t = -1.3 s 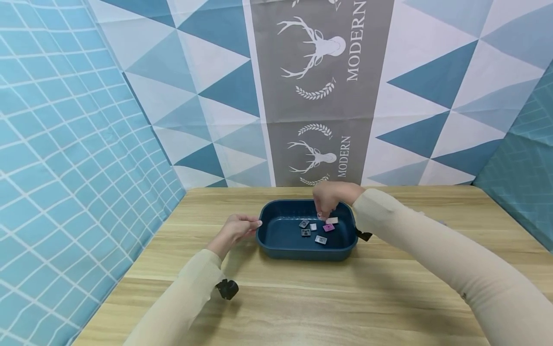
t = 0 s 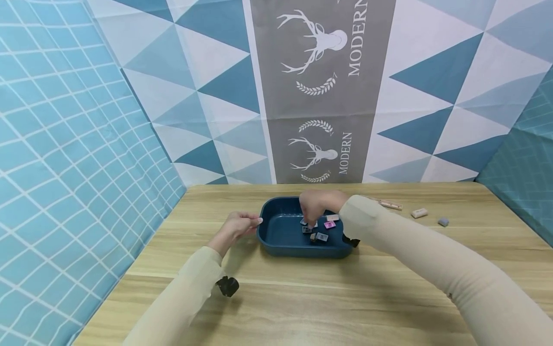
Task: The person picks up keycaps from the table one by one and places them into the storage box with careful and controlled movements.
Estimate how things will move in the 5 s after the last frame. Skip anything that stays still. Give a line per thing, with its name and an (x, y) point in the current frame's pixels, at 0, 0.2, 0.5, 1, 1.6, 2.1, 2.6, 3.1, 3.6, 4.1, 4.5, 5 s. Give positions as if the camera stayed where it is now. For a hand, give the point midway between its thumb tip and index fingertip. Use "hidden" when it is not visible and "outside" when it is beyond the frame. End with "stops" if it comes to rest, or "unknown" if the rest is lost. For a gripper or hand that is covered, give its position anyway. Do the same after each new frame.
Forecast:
right hand: (306, 228) (312, 226) (326, 220) (341, 214) (355, 211) (372, 208) (391, 212) (407, 214) (420, 216) (433, 219) (439, 222) (442, 225)

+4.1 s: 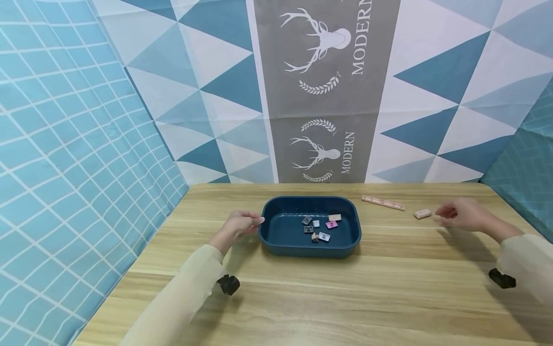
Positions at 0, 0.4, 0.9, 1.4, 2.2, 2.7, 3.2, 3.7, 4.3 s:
small blue-gray keycap: (446, 223) (446, 223) (447, 224) (446, 223) (444, 222) (443, 222) (437, 222) (430, 220) (427, 219)
right hand: (436, 220) (443, 223) (446, 226) (445, 227) (442, 227) (442, 227) (434, 225) (427, 224) (421, 224)

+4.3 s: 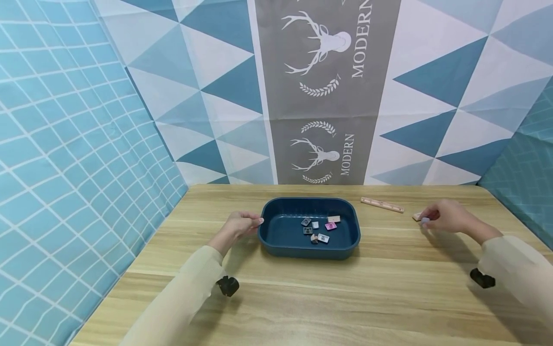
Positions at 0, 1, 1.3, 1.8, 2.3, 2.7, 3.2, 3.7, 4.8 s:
small blue-gray keycap: (425, 221) (422, 218) (420, 217) (414, 214) (408, 213) (405, 214) (399, 210) (389, 207) (370, 207)
right hand: (420, 226) (418, 223) (416, 223) (410, 220) (403, 219) (400, 218) (394, 215) (384, 212) (365, 212)

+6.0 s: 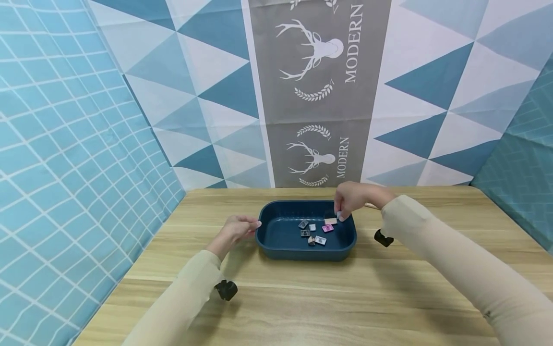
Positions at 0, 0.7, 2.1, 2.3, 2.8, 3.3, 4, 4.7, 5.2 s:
right hand: (336, 218) (329, 222) (333, 226) (337, 224) (346, 218) (364, 213) (387, 212) (402, 217) (407, 219)

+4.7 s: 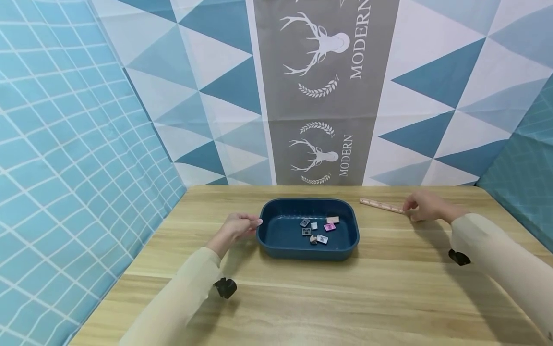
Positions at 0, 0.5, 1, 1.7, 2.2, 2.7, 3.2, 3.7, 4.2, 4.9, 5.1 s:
pale pink rectangular keycap: (415, 218) (416, 217) (417, 216) (418, 216) (418, 216) (416, 215) (414, 217) (412, 219) (406, 216) (403, 219) (401, 219)
right hand: (406, 217) (411, 219) (416, 220) (418, 220) (419, 219) (417, 219) (414, 221) (411, 224) (405, 221) (400, 224) (399, 225)

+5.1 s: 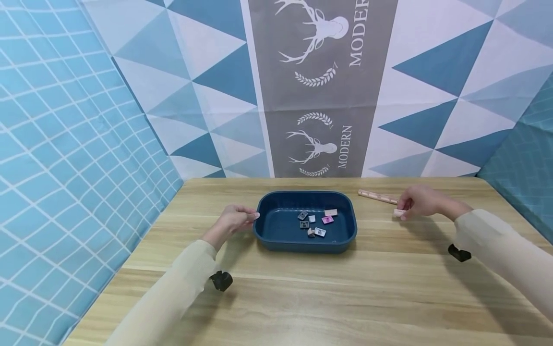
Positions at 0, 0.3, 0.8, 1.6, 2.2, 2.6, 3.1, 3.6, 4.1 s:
pale pink rectangular keycap: (399, 212) (398, 213) (397, 211) (389, 205) (378, 202) (373, 200) (365, 197) (357, 198) (346, 198)
right hand: (398, 217) (396, 218) (394, 216) (388, 210) (377, 206) (372, 204) (365, 202) (356, 202) (346, 202)

